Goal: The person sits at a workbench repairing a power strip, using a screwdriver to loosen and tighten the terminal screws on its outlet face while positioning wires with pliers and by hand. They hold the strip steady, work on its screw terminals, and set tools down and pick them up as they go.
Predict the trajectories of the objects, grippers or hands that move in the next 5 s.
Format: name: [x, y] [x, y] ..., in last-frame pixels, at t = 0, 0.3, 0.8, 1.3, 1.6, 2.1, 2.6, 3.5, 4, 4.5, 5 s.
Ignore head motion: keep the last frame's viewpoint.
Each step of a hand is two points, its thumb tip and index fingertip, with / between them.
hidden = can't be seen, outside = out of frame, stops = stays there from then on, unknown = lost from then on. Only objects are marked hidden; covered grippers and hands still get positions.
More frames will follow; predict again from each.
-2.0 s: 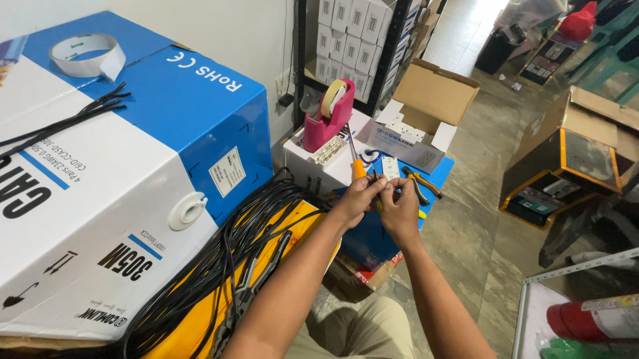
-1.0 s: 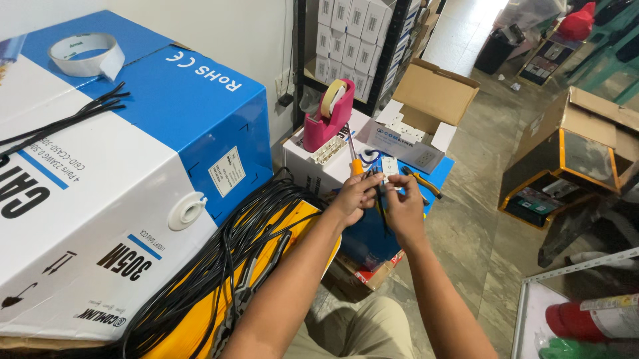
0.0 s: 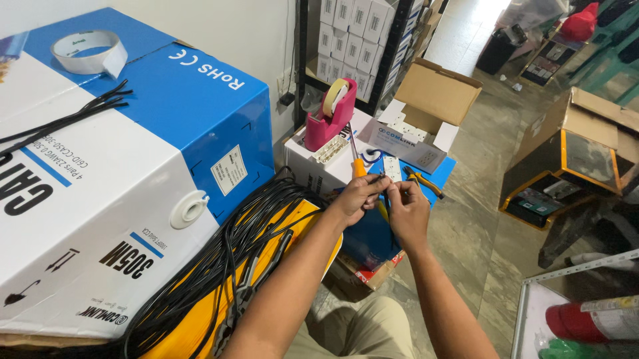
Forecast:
short black wire pieces: [386, 201] [385, 201] [383, 197] [384, 202] [382, 201] [373, 197] [377, 191] [378, 190] [377, 190] [377, 188] [370, 200]
left hand: [384, 179]/[387, 184] [381, 176]/[382, 180] [381, 175]/[383, 180] [382, 177]/[387, 182] [387, 182]/[391, 186] [381, 183]/[377, 187] [387, 197]/[388, 199] [388, 197]/[392, 193] [385, 195]/[386, 198] [386, 193]/[387, 199] [381, 183]/[385, 189]
right hand: [392, 185]/[392, 190] [397, 182]/[393, 189] [386, 188]/[393, 184] [394, 186]/[390, 189] [397, 187]/[393, 190] [390, 194]/[391, 186] [396, 200]/[398, 199] [393, 200]/[394, 208] [394, 202]/[395, 198] [396, 203]/[393, 198] [385, 202]/[391, 196]

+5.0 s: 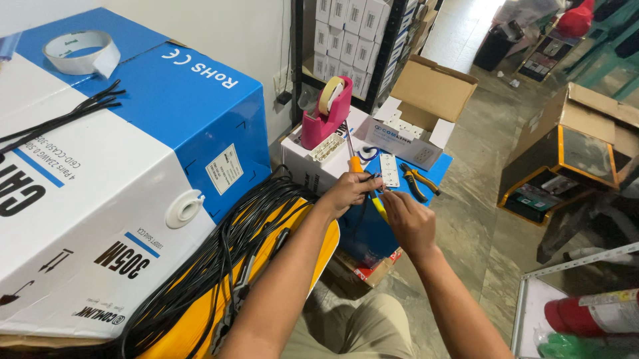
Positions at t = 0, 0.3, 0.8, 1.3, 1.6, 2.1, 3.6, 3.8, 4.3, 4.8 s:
short black wire pieces: [367, 197] [368, 199] [381, 202] [376, 187] [377, 189] [377, 196] [381, 188] stops
left hand: [379, 181]/[382, 187] [380, 182]/[383, 187] [380, 181]/[385, 186] [378, 172]/[383, 172] [381, 175]/[385, 174] [387, 184]/[387, 183] [388, 184]/[389, 183] [387, 186]/[391, 182] [387, 187]/[390, 181] [392, 190]/[394, 184]
right hand: [382, 199]/[389, 193] [387, 188]/[386, 195] [395, 181]/[394, 185] [401, 180]/[400, 183] [401, 178]/[400, 179] [398, 180]/[397, 183] [393, 184]/[395, 182] [395, 185]/[396, 178] [397, 184]/[395, 184] [398, 186]/[400, 187]

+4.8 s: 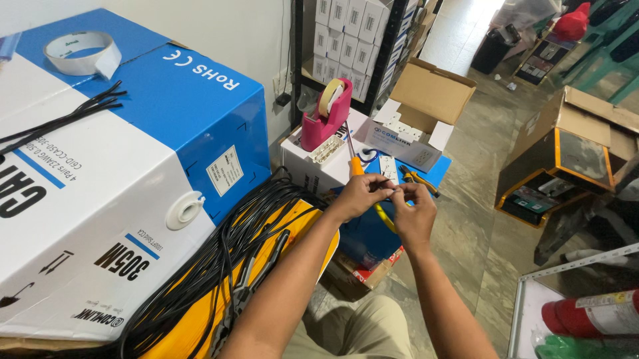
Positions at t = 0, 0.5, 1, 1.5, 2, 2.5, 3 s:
short black wire pieces: [380, 187] [381, 185] [380, 186] [377, 198] [372, 202] stops
right hand: [398, 188]/[399, 189] [396, 187]/[402, 190] [397, 185]/[396, 186] [393, 190]/[398, 192] [394, 187]/[397, 187] [394, 188]/[386, 190] [399, 191]/[400, 193]

